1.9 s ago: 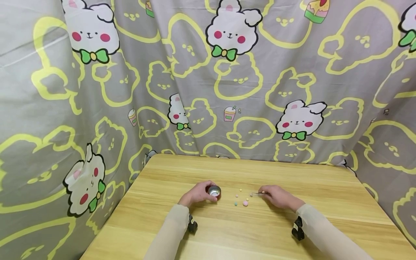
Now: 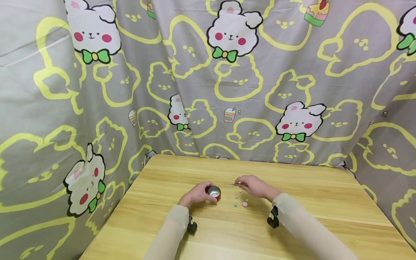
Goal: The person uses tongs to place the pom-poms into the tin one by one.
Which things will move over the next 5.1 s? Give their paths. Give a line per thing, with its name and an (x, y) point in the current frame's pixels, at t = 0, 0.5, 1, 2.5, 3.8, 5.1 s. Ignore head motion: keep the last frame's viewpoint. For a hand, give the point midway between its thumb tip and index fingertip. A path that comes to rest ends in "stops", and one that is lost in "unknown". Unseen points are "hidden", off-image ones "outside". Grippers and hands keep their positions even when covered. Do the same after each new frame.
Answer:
metal tweezers: (235, 185) (228, 185) (225, 187) (225, 187) (248, 192) (255, 197)
small yellow pom-pom: (228, 186) (220, 186) (218, 188) (215, 195) stops
right hand: (237, 187) (229, 187) (226, 189) (226, 189) (250, 195) (256, 200)

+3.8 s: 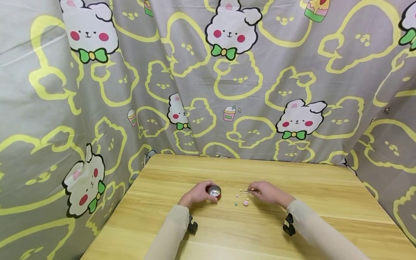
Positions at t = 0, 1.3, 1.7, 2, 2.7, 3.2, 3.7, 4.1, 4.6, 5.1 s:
metal tweezers: (248, 191) (255, 196) (255, 197) (256, 197) (257, 193) (257, 189) (253, 185) (248, 185) (241, 183) (234, 182)
small yellow pom-pom: (247, 199) (247, 199) (247, 199) (248, 199) (250, 196) (250, 191) (246, 187) (241, 186) (234, 184) (226, 183)
right hand: (251, 194) (257, 199) (258, 199) (258, 200) (260, 197) (260, 192) (256, 188) (251, 187) (244, 185) (236, 185)

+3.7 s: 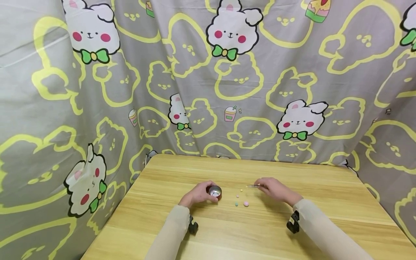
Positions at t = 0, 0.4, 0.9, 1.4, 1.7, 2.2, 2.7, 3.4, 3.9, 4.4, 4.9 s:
metal tweezers: (254, 186) (249, 185) (242, 183) (234, 183) (232, 183) (229, 184) (226, 186) (225, 186) (229, 186) (239, 189) (245, 193)
small yellow pom-pom: (247, 187) (241, 186) (234, 184) (226, 183) (224, 184) (221, 186) (218, 188) (217, 194) stops
right hand: (257, 188) (252, 188) (244, 185) (237, 185) (233, 185) (229, 187) (227, 188) (225, 188) (231, 188) (239, 191) (247, 195)

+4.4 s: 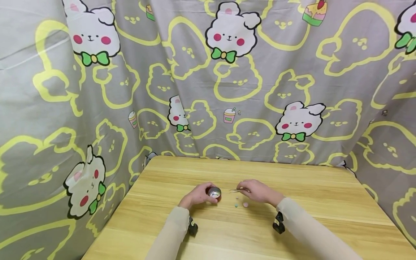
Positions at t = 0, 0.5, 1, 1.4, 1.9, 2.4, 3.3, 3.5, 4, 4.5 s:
metal tweezers: (238, 190) (244, 194) (250, 198) (254, 201) stops
right hand: (239, 192) (246, 196) (253, 201) (256, 203) (255, 204) (255, 203) (260, 201) stops

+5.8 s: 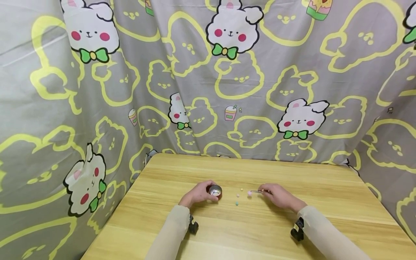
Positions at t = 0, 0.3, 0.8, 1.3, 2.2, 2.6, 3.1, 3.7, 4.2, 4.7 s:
metal tweezers: (259, 191) (256, 189) (251, 185) (243, 183) (228, 187) stops
large pink pom-pom: (250, 194) (248, 190) (243, 188) (234, 185) (219, 190) (218, 191) stops
right hand: (261, 194) (258, 191) (253, 189) (245, 186) (229, 189) (227, 191) (228, 191) (229, 192) stops

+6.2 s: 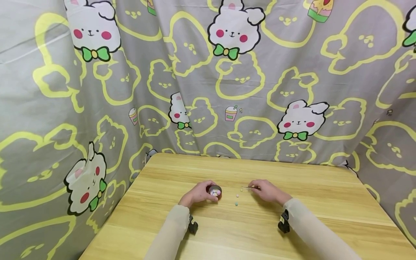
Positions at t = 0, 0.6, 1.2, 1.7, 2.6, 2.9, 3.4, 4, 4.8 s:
metal tweezers: (249, 187) (249, 188) (249, 189) (249, 189) (252, 187) (251, 185) (245, 184) (235, 183) (227, 187)
small yellow pom-pom: (242, 190) (242, 190) (242, 190) (242, 190) (244, 188) (243, 186) (237, 184) (226, 185) (220, 188)
right hand: (250, 190) (251, 191) (251, 191) (251, 191) (254, 190) (253, 188) (247, 186) (236, 186) (230, 188)

